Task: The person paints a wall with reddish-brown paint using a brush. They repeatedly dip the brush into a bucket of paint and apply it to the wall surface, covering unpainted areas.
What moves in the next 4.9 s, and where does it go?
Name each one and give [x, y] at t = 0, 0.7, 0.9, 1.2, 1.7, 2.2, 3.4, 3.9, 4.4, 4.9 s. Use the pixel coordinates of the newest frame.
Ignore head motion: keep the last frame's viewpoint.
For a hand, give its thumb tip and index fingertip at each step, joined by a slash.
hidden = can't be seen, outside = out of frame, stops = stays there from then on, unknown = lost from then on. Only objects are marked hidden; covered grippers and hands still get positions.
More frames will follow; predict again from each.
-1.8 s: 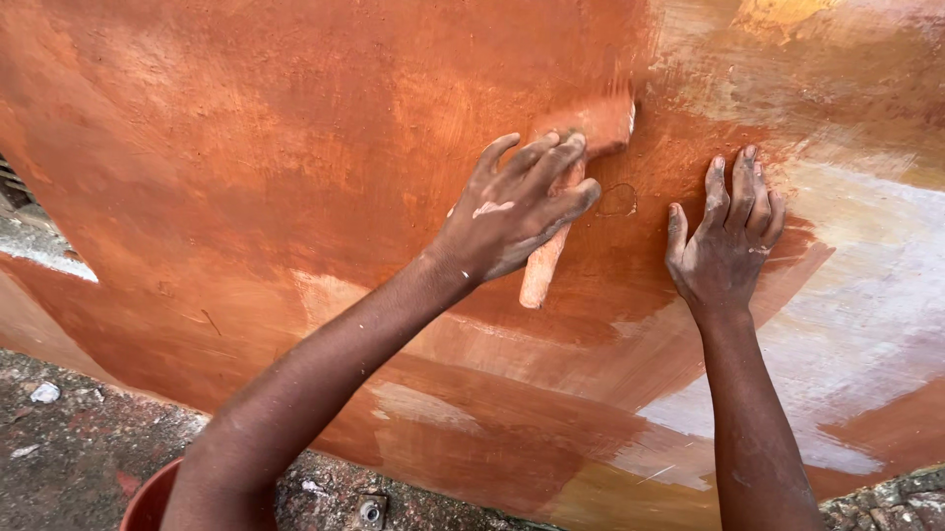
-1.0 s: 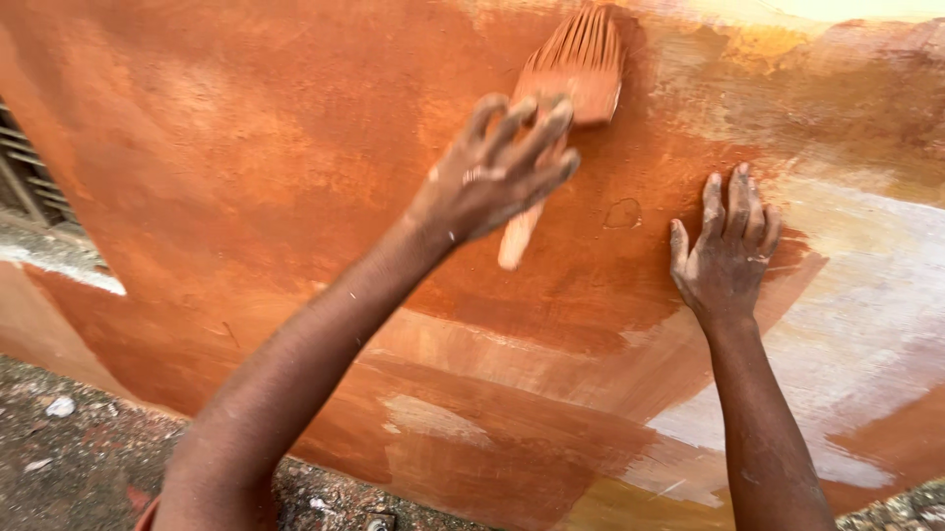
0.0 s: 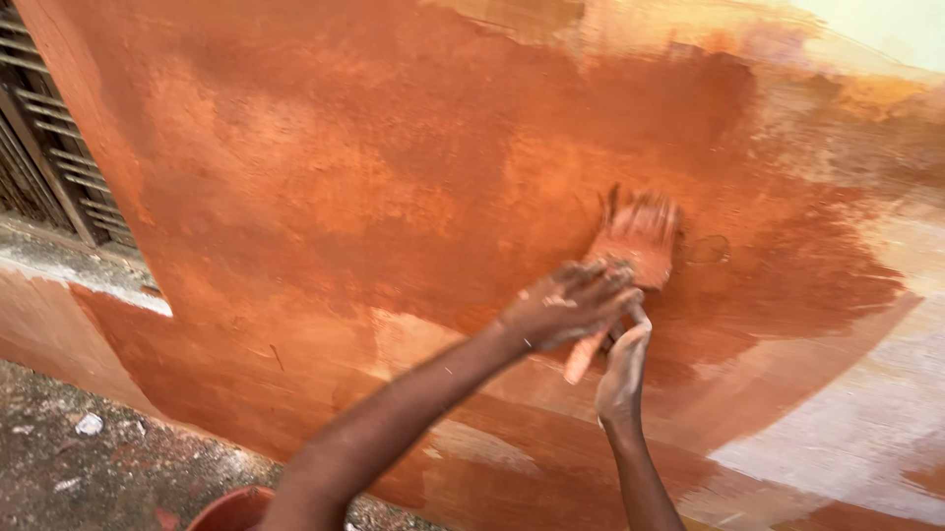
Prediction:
wide paint brush: [623, 280] [523, 397] [391, 394] [496, 396] [474, 364] [400, 354] [467, 362] [347, 335] [553, 382] [631, 451]
left hand: [598, 316]/[635, 287] [421, 331]/[419, 301] [372, 329]/[362, 308] [331, 339]/[318, 319] [357, 336]/[346, 319] [389, 376]/[391, 356] [442, 381]/[456, 355] [356, 358]/[346, 336] [547, 405]/[544, 368] [592, 419]/[611, 402]
right hand: [630, 333]/[635, 296] [485, 397]/[521, 386] [396, 400]/[412, 384] [469, 386]/[509, 389] [448, 379]/[480, 365] [397, 372]/[412, 353] [441, 380]/[474, 373] [353, 354]/[363, 335] [550, 402]/[561, 385] [631, 450]/[633, 438]

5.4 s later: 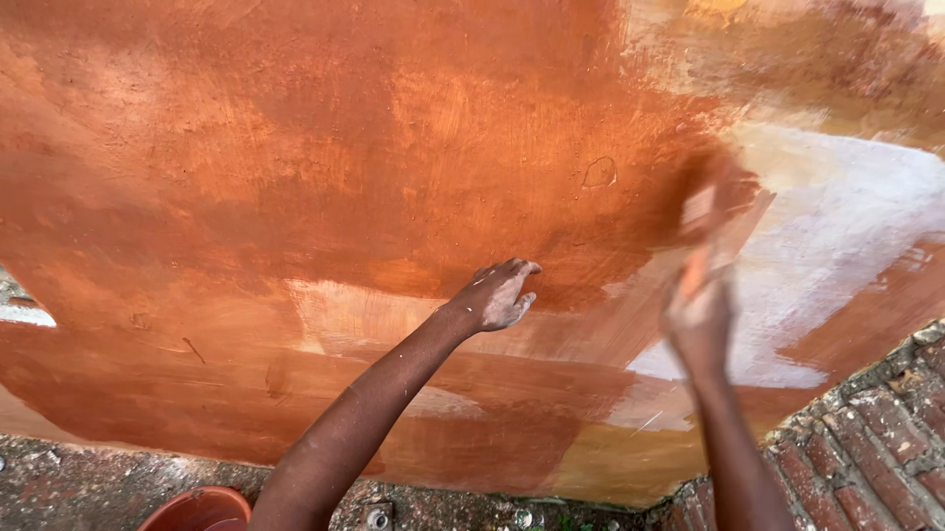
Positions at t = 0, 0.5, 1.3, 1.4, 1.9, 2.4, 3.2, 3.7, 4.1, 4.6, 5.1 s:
wide paint brush: [701, 243] [662, 262] [699, 194] [742, 142] [612, 324] [607, 217] [392, 142] [341, 165] [391, 168] [383, 201] [481, 183]
left hand: [530, 296]/[533, 269] [533, 283]/[539, 256] [534, 230]/[549, 196] [542, 227]/[557, 193] [509, 262]/[526, 231] [568, 322]/[561, 227] [388, 209]/[391, 147] [342, 225]/[346, 160] [344, 210]/[345, 154] [318, 162]/[320, 116] [273, 175]/[282, 125]
right hand: [674, 285]/[691, 266] [661, 299]/[674, 273] [692, 219]/[706, 195] [717, 209]/[749, 163] [615, 332]/[617, 303] [585, 249]/[621, 211] [361, 283]/[428, 189] [307, 221]/[342, 160] [392, 193]/[409, 159] [378, 218]/[390, 190] [460, 199]/[481, 174]

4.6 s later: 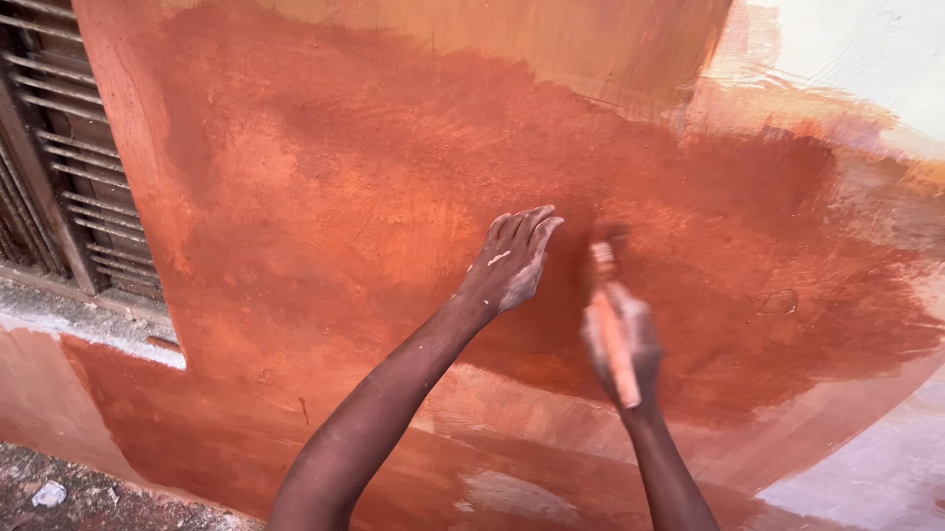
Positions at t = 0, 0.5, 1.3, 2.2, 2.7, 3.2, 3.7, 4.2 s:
wide paint brush: [608, 302] [710, 300] [567, 321] [646, 270] [621, 337] [713, 379] [820, 375] [922, 330]
left hand: [533, 256]/[550, 219] [488, 262]/[510, 222] [504, 250]/[523, 216] [491, 258]/[514, 226] [543, 265]/[566, 231] [624, 308]/[645, 276] [694, 327]/[719, 296] [717, 322]/[736, 286]
right hand: [600, 317]/[620, 294] [682, 310]/[714, 292] [562, 348]/[567, 319] [647, 285]/[657, 271] [660, 331]/[651, 302] [737, 399]/[706, 362] [849, 387]/[837, 359] [911, 360]/[935, 320]

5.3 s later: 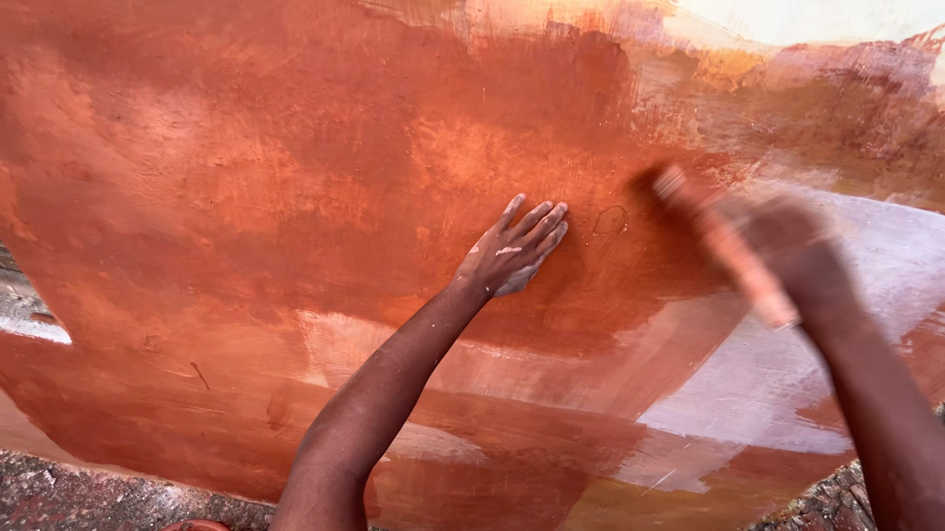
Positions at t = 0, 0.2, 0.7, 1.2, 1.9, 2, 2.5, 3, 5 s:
wide paint brush: [715, 236] [775, 192] [685, 237] [535, 300] [498, 253] [578, 216] [417, 298] [410, 288] [354, 303]
left hand: [538, 259]/[562, 223] [526, 255]/[549, 228] [477, 238]/[471, 228] [421, 218]/[439, 182] [376, 230]/[370, 154] [365, 230]/[358, 156] [338, 240]/[332, 162] [337, 246]/[329, 165] [264, 283]/[259, 192]
right hand: [729, 249]/[730, 236] [732, 234]/[752, 203] [687, 259]/[692, 240] [552, 300]/[556, 277] [496, 259]/[512, 236] [558, 229]/[579, 211] [443, 279]/[443, 251] [421, 294]/[425, 275] [357, 305]/[361, 304]

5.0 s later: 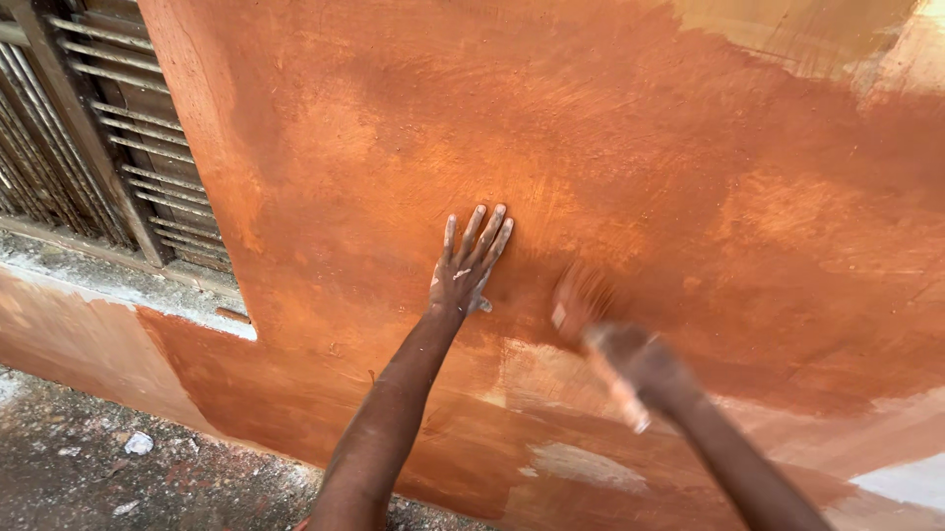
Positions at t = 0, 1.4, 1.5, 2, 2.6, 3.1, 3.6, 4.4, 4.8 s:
wide paint brush: [598, 347] [539, 324] [517, 376] [552, 323] [555, 327] [627, 263] [665, 293] [818, 288] [817, 278]
left hand: [486, 311]/[508, 220] [466, 267]/[527, 224] [463, 266]/[526, 225] [459, 263]/[524, 225] [456, 259]/[524, 223] [452, 261]/[520, 223] [460, 264]/[517, 225] [526, 298]/[508, 217] [588, 290]/[590, 250]
right hand: [606, 350]/[603, 347] [571, 329]/[519, 298] [547, 352]/[489, 332] [569, 327]/[586, 323] [570, 341]/[556, 310] [639, 284]/[643, 260] [689, 298]/[707, 289] [765, 306]/[772, 275] [791, 306]/[802, 282]

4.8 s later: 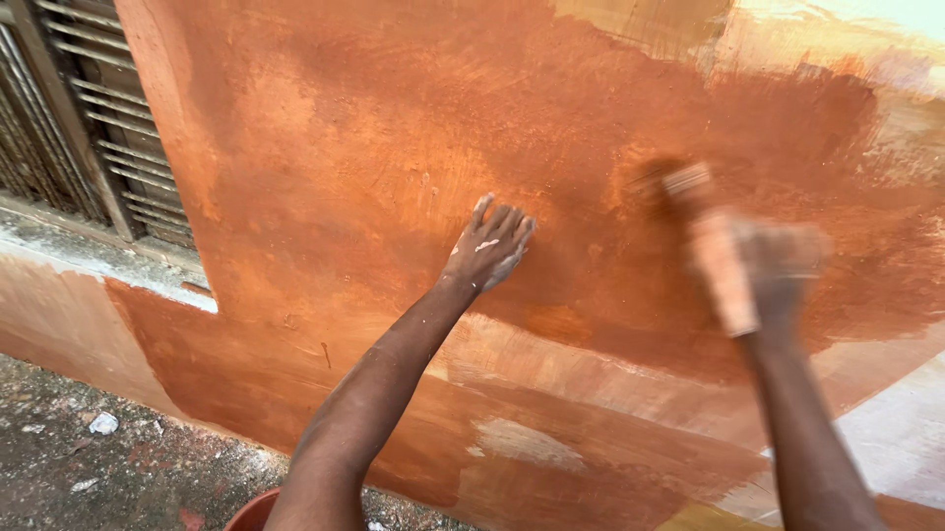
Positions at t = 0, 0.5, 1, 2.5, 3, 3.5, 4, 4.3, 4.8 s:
wide paint brush: [709, 236] [626, 222] [471, 121] [449, 159] [448, 177] [440, 284] [476, 168] [449, 291] [497, 178]
left hand: [523, 251]/[526, 214] [632, 292]/[637, 220] [452, 168]/[472, 139] [434, 199]/[459, 176] [434, 187]/[470, 178] [423, 292]/[450, 289] [447, 207]/[478, 187] [450, 318]/[477, 302] [475, 221]/[501, 191]
right hand: [688, 262]/[696, 239] [616, 268]/[640, 221] [555, 255]/[582, 214] [509, 239]/[567, 165] [553, 228]/[561, 167] [552, 229]/[559, 167] [547, 229]/[560, 167] [528, 243]/[552, 162] [551, 248]/[590, 177]

